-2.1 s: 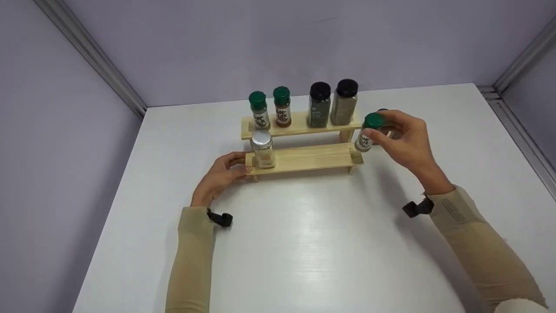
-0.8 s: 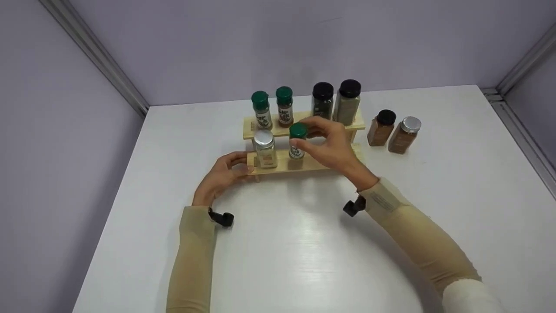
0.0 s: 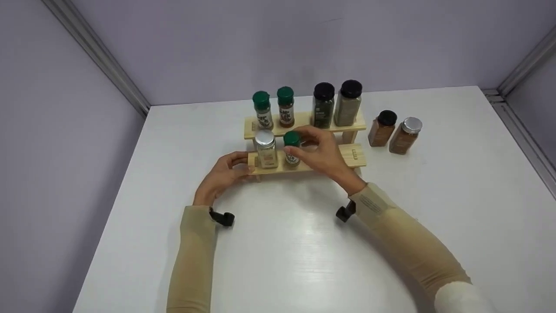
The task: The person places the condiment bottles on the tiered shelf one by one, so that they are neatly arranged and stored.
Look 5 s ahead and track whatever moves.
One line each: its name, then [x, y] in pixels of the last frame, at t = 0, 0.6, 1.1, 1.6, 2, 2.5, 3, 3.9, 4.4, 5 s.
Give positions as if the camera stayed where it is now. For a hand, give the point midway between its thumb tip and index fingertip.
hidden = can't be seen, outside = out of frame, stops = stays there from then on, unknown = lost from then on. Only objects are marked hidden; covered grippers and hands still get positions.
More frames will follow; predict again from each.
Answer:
silver-capped brown spice jar: [405, 136] [405, 136] [405, 136] [405, 136] [405, 136] [406, 135] [406, 137] [407, 127] [371, 128] [340, 134]
right hand: [288, 142] [299, 137] [349, 120] [397, 112] [408, 116] [405, 125] [404, 126] [404, 116] [369, 117] [335, 125]

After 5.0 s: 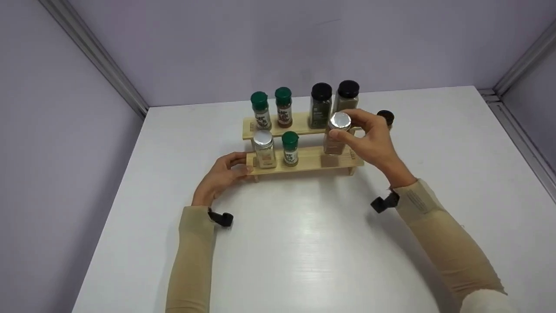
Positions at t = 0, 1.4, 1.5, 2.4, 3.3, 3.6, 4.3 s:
silver-capped brown spice jar: [337, 134] [319, 145] stops
right hand: [333, 125] [316, 135] [317, 132] [369, 102] [376, 113] [378, 116] [383, 115]

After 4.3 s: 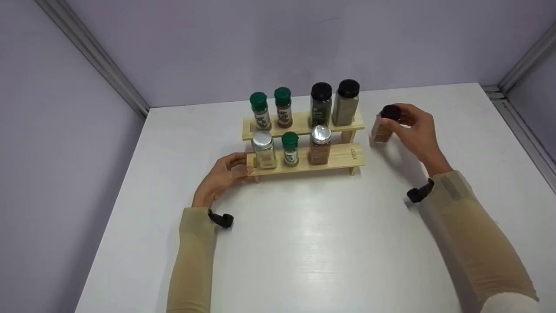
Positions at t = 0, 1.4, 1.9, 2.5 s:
black-capped brown spice jar: [385, 124] [371, 129] [354, 136] [347, 144]
right hand: [385, 114] [370, 118] [354, 126] [346, 133]

